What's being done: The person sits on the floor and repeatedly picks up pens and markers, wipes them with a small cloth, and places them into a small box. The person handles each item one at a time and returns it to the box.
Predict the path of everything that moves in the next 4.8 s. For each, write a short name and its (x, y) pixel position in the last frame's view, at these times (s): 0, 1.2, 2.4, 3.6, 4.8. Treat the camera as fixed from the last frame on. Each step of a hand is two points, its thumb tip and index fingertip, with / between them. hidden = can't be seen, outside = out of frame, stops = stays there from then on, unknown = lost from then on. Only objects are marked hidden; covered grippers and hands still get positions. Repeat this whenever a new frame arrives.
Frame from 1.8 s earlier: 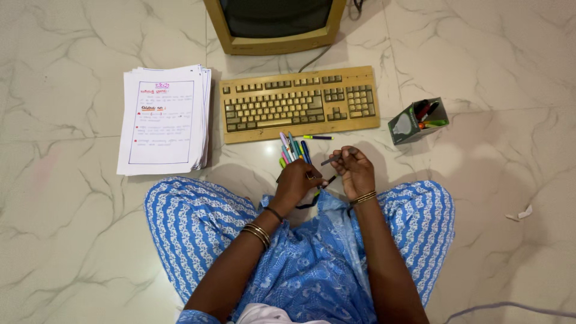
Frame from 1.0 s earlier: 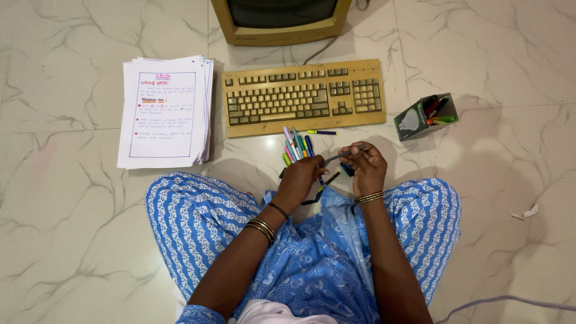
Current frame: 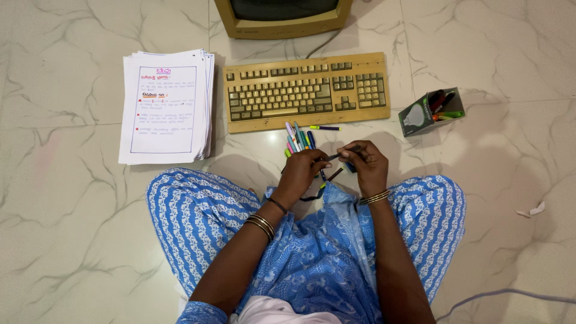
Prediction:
black and grey pen: (340, 155) (325, 149) stops
left hand: (329, 165)/(325, 161) (324, 153)/(326, 148) (307, 142)/(312, 132) (318, 149)/(319, 141) (323, 155)/(322, 141)
right hand: (347, 151)/(348, 146) (342, 159)/(333, 136) (332, 153)/(332, 141) (340, 155)/(345, 146) (344, 153)/(349, 141)

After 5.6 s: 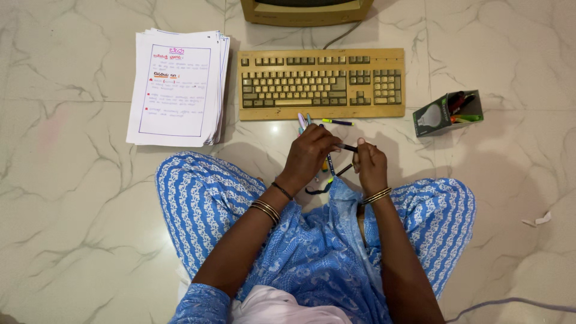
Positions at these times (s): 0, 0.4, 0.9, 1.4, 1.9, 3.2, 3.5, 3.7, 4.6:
black and grey pen: (349, 148) (349, 147) (338, 143) (337, 140) (345, 144) (477, 111) (480, 117) stops
left hand: (337, 148)/(338, 142) (331, 148)/(333, 143) (331, 148)/(328, 140) (336, 144)/(332, 136) (336, 149)/(336, 143) (333, 142)/(333, 137) (324, 132)/(324, 129) (315, 127)/(316, 123) (344, 217)/(350, 209)
right hand: (360, 139)/(357, 160) (356, 139)/(354, 155) (351, 141)/(351, 147) (356, 137)/(355, 134) (353, 134)/(356, 153) (496, 113)/(499, 117) (371, 149)/(380, 139) (356, 154)/(361, 143) (340, 174)/(340, 171)

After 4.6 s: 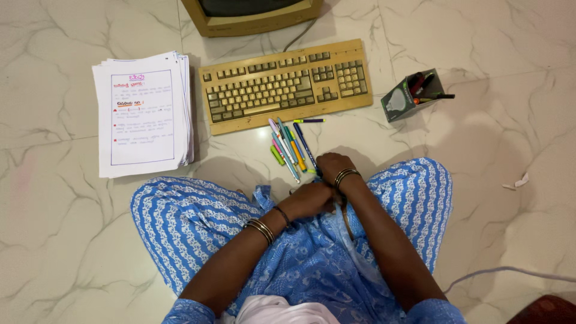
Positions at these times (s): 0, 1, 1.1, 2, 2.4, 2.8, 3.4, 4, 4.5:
left hand: (332, 212)/(336, 203) (316, 146)/(313, 149) (314, 143)/(310, 147) (309, 144)/(312, 139) (299, 135)/(300, 131) (304, 138)/(308, 130) (310, 142)/(312, 135) (311, 142)/(309, 140) (295, 135)/(298, 132)
right hand: (323, 170)/(323, 167) (323, 164)/(325, 153) (320, 164)/(322, 154) (316, 152)/(325, 138) (313, 155)/(321, 143) (313, 154)/(323, 142) (313, 152)/(324, 141) (313, 154)/(323, 141) (309, 160)/(311, 151)

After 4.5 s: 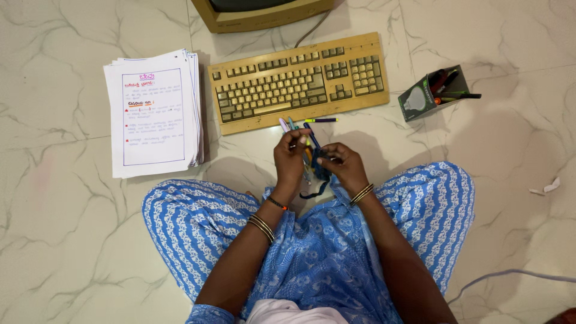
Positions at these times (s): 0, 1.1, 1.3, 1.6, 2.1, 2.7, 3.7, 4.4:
small dark blue cloth: (323, 165) (342, 162) (397, 138) (500, 101) (481, 109) (480, 98) (370, 120) (321, 135)
black marker with yellow cap: (316, 151) (327, 148) (379, 123) (481, 83) (470, 87) (459, 91) hidden hidden
blue marker with yellow cap: (321, 120) (321, 120) (321, 120) (321, 120) (321, 120) (321, 120) (321, 120) (314, 132)
left hand: (305, 137)/(308, 133) (333, 154)/(329, 139) (330, 151)/(325, 139) (324, 147)/(323, 140) (323, 147)/(323, 141) (324, 148)/(324, 141) (295, 138)/(294, 130) (299, 138)/(298, 130)
right hand: (319, 162)/(322, 152) (340, 146)/(337, 144) (398, 123)/(399, 119) (505, 83)/(506, 84) (478, 95)/(489, 99) (468, 88)/(476, 84) (359, 116)/(378, 101) (327, 136)/(322, 132)

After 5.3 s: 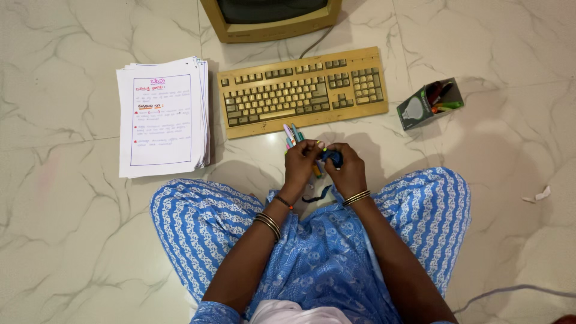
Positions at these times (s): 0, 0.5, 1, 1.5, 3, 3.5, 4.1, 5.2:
small dark blue cloth: (331, 157) (330, 158) (330, 158) (331, 159) (336, 153) (402, 136) (467, 124) (326, 151)
blue marker with yellow cap: (325, 149) (325, 147) (326, 150) (325, 149) (324, 144) (384, 127) (448, 90) (448, 90)
dark blue ballpoint pen: (330, 150) (330, 150) (330, 150) (330, 150) (330, 150) (330, 150) (330, 150) (313, 140)
left hand: (322, 144)/(322, 147) (323, 145)/(320, 141) (319, 145)/(322, 139) (327, 150)/(321, 146) (319, 146)/(323, 132) (325, 147)/(321, 139) (323, 147)/(323, 143) (312, 142)/(306, 136)
right hand: (328, 160)/(332, 147) (330, 157)/(330, 149) (330, 157)/(330, 150) (328, 158)/(330, 151) (332, 148)/(332, 143) (392, 127)/(400, 123) (470, 109)/(477, 109) (323, 157)/(326, 144)

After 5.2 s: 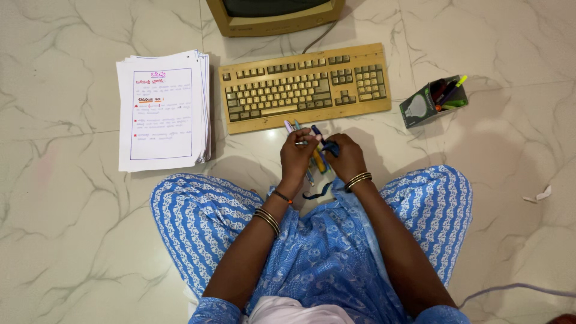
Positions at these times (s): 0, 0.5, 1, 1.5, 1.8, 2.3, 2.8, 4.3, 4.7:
dark blue ballpoint pen: (320, 137) (325, 149) (323, 141) (316, 139) (315, 139) (317, 140) (318, 143) (306, 137) (297, 133)
left hand: (317, 139)/(310, 133) (316, 137)/(315, 134) (320, 136)/(321, 137) (300, 129)/(302, 130) (307, 129)/(306, 127) (308, 132)/(314, 125) (317, 135)/(319, 126) (302, 132)/(302, 129) (289, 129)/(286, 121)
right hand: (327, 154)/(330, 141) (335, 136)/(331, 126) (327, 148)/(325, 130) (325, 151)/(325, 141) (326, 151)/(328, 141) (325, 152)/(324, 143) stops

